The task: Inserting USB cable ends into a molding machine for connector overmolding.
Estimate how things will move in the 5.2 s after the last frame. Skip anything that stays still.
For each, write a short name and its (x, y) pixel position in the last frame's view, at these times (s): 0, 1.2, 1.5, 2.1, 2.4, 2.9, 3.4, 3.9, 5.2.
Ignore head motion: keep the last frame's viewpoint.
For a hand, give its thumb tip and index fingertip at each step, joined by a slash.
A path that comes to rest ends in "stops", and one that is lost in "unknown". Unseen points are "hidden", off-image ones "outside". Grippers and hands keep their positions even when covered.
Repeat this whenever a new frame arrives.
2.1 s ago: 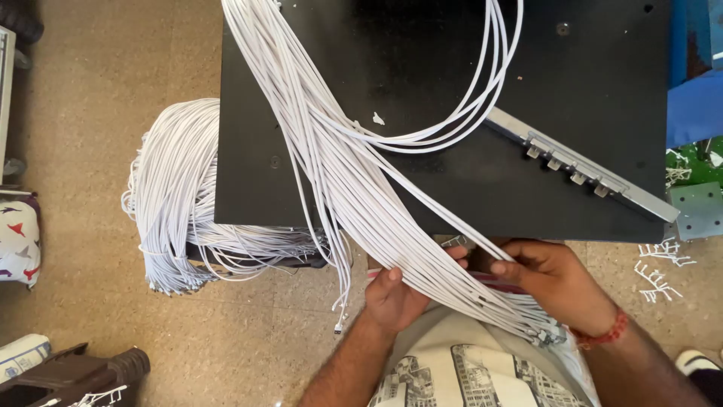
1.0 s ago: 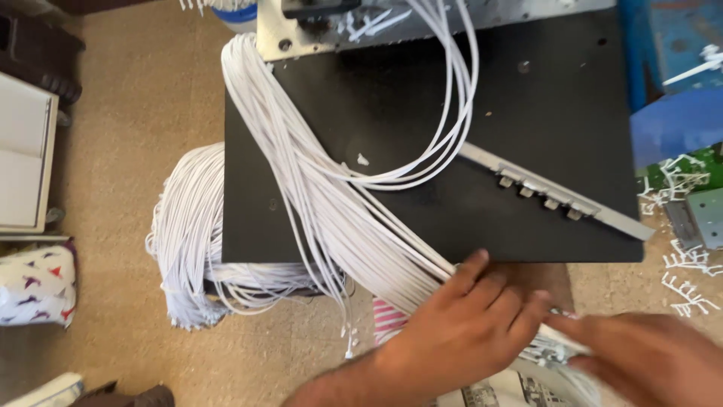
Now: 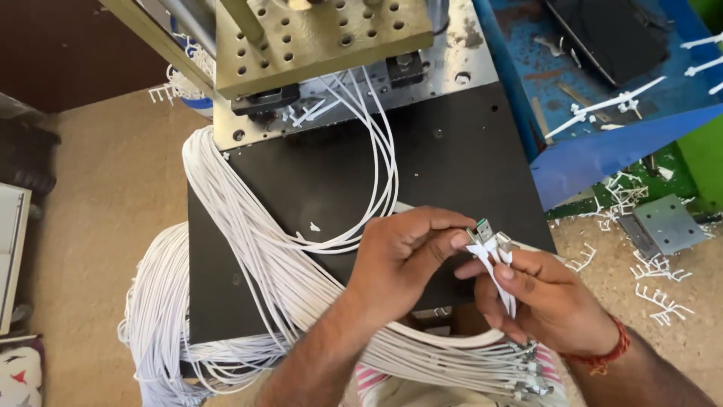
bunch of four white USB cables: (506, 296) (518, 300) (519, 298) (498, 299) (488, 295) (481, 306) (459, 312) (471, 307) (466, 309)
left hand: (461, 239)/(468, 224) (374, 227)/(371, 229) (438, 271)/(436, 237) (460, 268)/(456, 263) (418, 239)/(442, 258) (459, 276)/(446, 286) (449, 287)/(454, 241) (430, 266)/(439, 246) (427, 289)/(418, 234)
right hand: (505, 265)/(466, 270) (508, 285)/(494, 296) (513, 274)/(497, 286) (485, 277)/(468, 298) (474, 276)/(461, 292) (469, 291)/(457, 301) (449, 296)/(457, 326) (474, 275)/(451, 290) (451, 288)/(442, 289)

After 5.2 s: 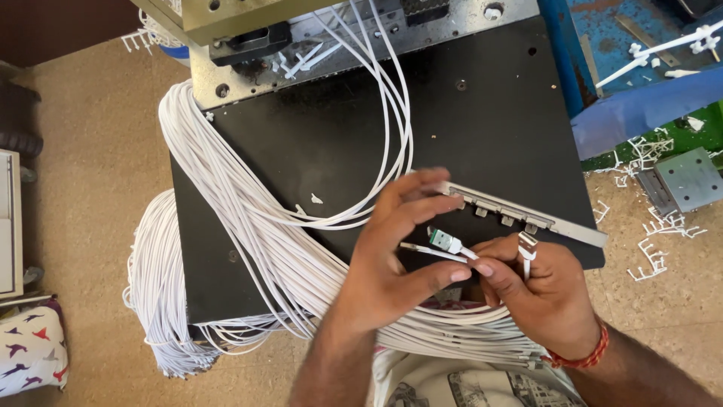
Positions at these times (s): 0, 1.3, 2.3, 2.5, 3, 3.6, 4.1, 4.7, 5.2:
bunch of four white USB cables: (503, 288) (518, 295) (514, 295) (509, 294) (503, 297) (475, 299) (494, 293) (514, 292) (536, 286)
left hand: (470, 276)/(459, 207) (464, 235)/(470, 225) (480, 254)/(481, 245) (479, 234)/(477, 234) (413, 216)/(449, 201) (468, 246)/(453, 252) (360, 217)/(394, 187) (457, 226)/(444, 240) (482, 209)/(492, 136)
right hand: (486, 264)/(475, 264) (502, 240)/(483, 242) (502, 237)/(497, 263) (494, 256)/(481, 265) (484, 255)/(473, 257) (460, 270)/(463, 268) (471, 247)/(463, 251) (512, 228)/(485, 229) (550, 226)/(520, 216)

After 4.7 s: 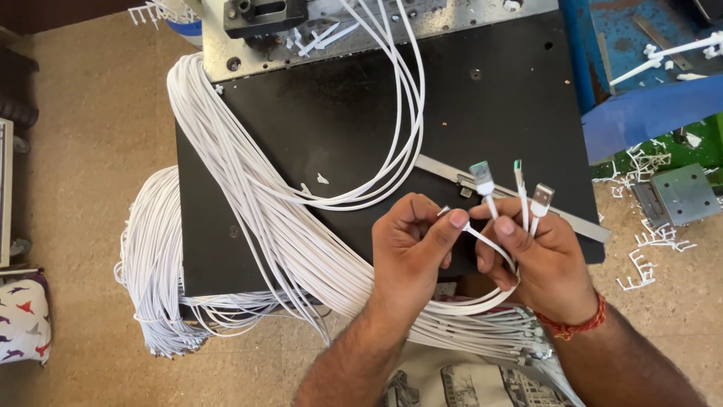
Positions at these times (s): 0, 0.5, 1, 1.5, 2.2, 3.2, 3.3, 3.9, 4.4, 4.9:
metal jig bar with four prongs: (508, 197) (508, 197) (512, 104) (492, 97) (486, 102) (488, 105) stops
bunch of four white USB cables: (511, 283) (532, 279) (530, 257) (526, 242) (510, 248) (525, 234) (520, 239) (517, 242) (517, 240) (517, 246)
left hand: (456, 215)/(442, 229) (483, 196)/(497, 122) (471, 174)/(450, 162) (457, 179)/(445, 143) (448, 182)/(440, 154) (450, 184)/(448, 151) (448, 181)/(447, 148) (450, 187)/(444, 157) (449, 183)/(455, 136) (446, 184)/(449, 142)
right hand: (511, 220)/(483, 221) (548, 219)/(519, 209) (537, 183)/(514, 175) (521, 148)/(510, 155) (487, 173)/(488, 162) (534, 140)/(532, 120) (512, 143)/(522, 127) (490, 158)/(494, 149) (573, 113)/(556, 89) (528, 135)/(528, 121)

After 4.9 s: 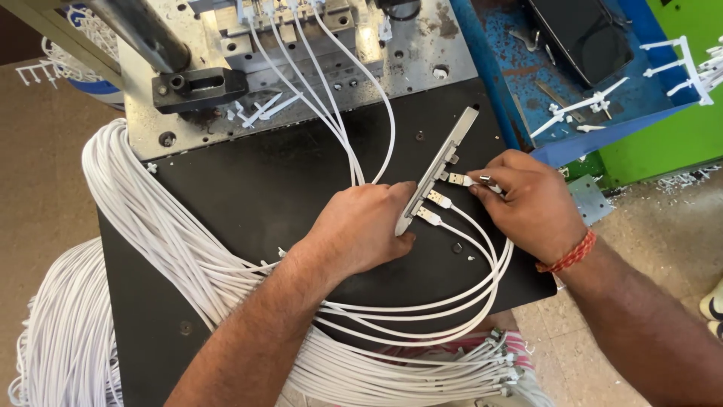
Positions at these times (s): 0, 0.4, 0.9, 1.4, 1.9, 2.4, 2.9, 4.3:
metal jig bar with four prongs: (437, 170) (432, 168) (425, 167) (424, 168) (428, 169) (424, 174) stops
bunch of four white USB cables: (480, 296) (477, 299) (475, 300) (477, 300) (473, 304) (470, 307) (475, 308) (469, 302)
left hand: (407, 242)/(404, 200) (404, 243)/(404, 194) (405, 241)/(398, 205) (404, 240)/(402, 202) (403, 242)/(408, 187) (400, 243)/(406, 188) (399, 240)/(405, 184) (399, 242)/(409, 180)
right hand: (473, 189)/(471, 177) (470, 189)/(468, 179) (467, 191)/(468, 181) (470, 192)/(471, 182) (461, 195)/(462, 182) (458, 196)/(465, 189) (539, 226)/(528, 181) (464, 178)/(466, 169)

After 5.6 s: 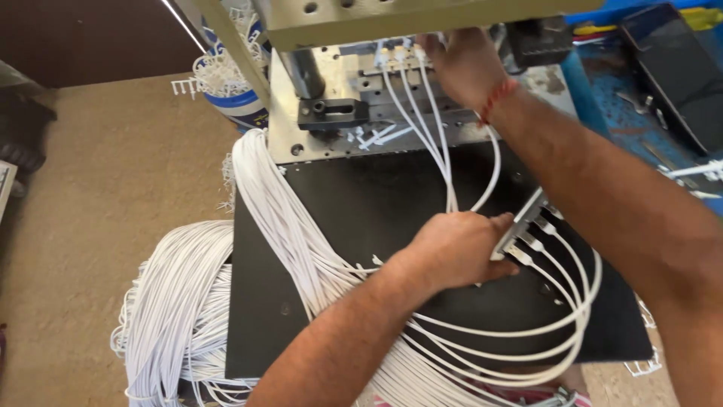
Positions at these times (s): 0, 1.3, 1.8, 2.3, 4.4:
metal jig bar with four prongs: (521, 223) (506, 242) (506, 242) (506, 242) (522, 275)
metal jig bar with four prongs: (395, 47) (395, 47) (395, 47) (423, 46) (458, 191)
bunch of four white USB cables: (554, 339) (548, 336) (548, 336) (548, 336) (554, 376)
white plastic sprue stick: hidden hidden (384, 96) (280, 292) (280, 292)
left hand: (513, 272)/(505, 216) (508, 204)/(488, 206) (474, 201)/(448, 199) (490, 200)/(445, 201) unknown
right hand: (420, 35)/(425, 24) (665, 146)/(659, 119) (398, 112)/(394, 102) (460, 14)/outside (516, 240)/(508, 217)

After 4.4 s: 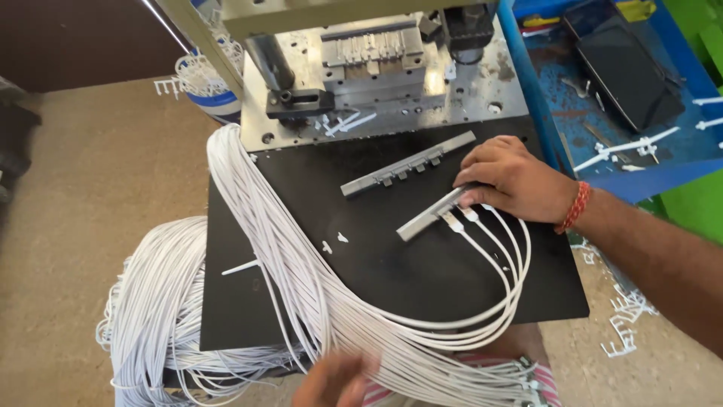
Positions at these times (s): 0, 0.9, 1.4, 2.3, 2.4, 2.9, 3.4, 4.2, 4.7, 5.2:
metal jig bar with four prongs: (441, 210) (374, 62) (374, 71) (374, 60) (374, 59) (374, 53) (369, 53) (381, 47) stops
bunch of four white USB cables: (491, 317) (413, 201) (412, 211) (426, 210) (423, 207) (420, 194) (423, 203) (414, 203) stops
right hand: (463, 206)/(456, 186) (376, 65)/(381, 57) (399, 69)/(399, 60) (373, 76)/(370, 61) (370, 75)/(364, 56) (389, 56)/(389, 43) (370, 52)/(380, 43) (541, 329)/(571, 270) (474, 140)/(480, 122) (415, 92)/(413, 64)

